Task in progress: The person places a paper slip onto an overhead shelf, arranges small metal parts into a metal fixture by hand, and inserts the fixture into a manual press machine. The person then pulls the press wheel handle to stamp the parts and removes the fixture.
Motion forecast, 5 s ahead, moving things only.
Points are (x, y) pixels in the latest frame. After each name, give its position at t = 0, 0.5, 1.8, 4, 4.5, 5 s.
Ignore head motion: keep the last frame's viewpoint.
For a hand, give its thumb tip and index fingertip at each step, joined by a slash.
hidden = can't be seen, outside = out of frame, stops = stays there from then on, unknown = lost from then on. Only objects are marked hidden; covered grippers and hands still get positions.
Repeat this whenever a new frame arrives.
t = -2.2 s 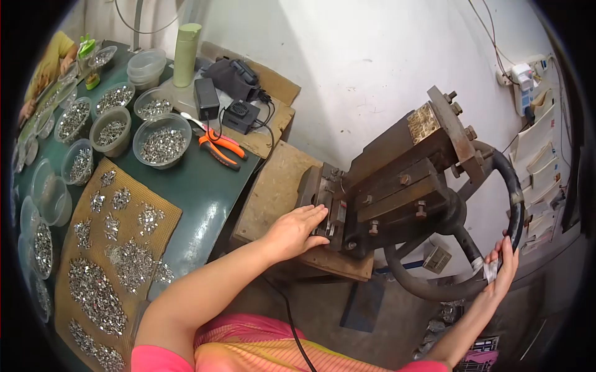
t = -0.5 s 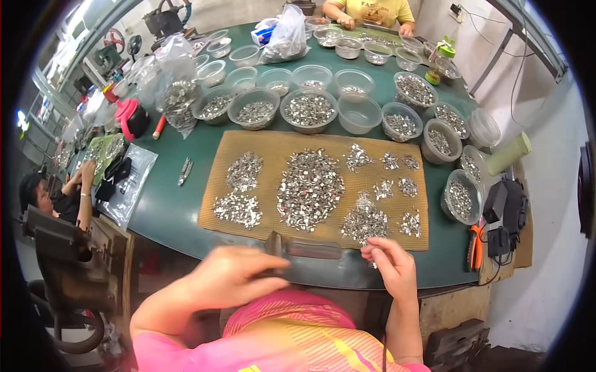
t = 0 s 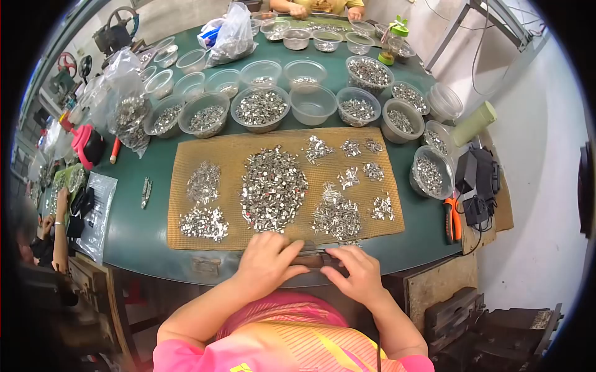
long narrow metal fixture: (303, 253) (293, 254) (259, 259) stops
rusty rectangular metal holder block: (305, 260) (296, 258) (287, 259) stops
left hand: (304, 271)/(303, 247) (285, 281)/(286, 265) (277, 269)/(277, 259) unknown
right hand: (326, 267)/(331, 251) (319, 270)/(324, 248) outside unknown

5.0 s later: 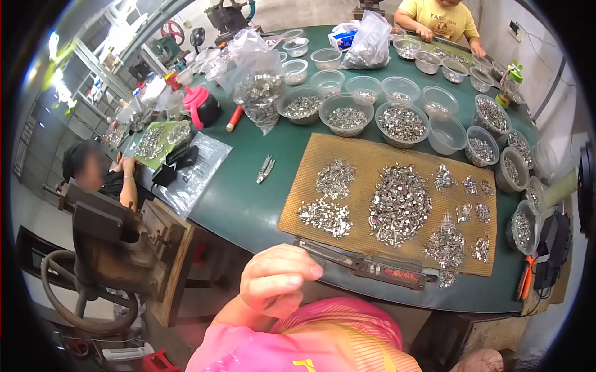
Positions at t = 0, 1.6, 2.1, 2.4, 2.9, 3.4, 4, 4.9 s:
thin-framed eyeglasses: hidden hidden hidden hidden (445, 313) (432, 270) outside outside
left hand: (298, 304)/(297, 275) outside outside outside (374, 275)/(377, 280) (385, 241)/(396, 232) outside/(326, 355) unknown

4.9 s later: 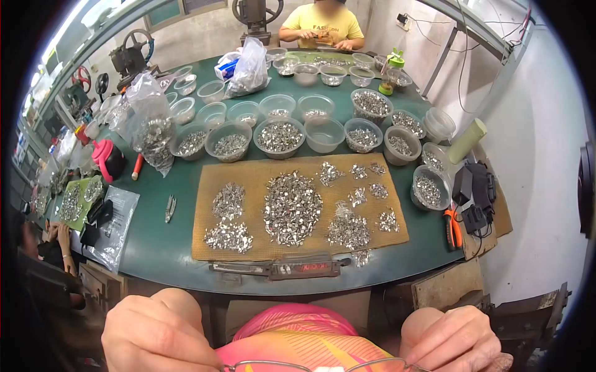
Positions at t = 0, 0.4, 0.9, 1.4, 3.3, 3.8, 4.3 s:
thin-framed eyeglasses: (324, 368) (332, 336) (395, 348) hidden hidden hidden hidden
left hand: outside (202, 356)/(215, 323) outside unknown
right hand: outside (451, 343)/(454, 321) outside outside unknown

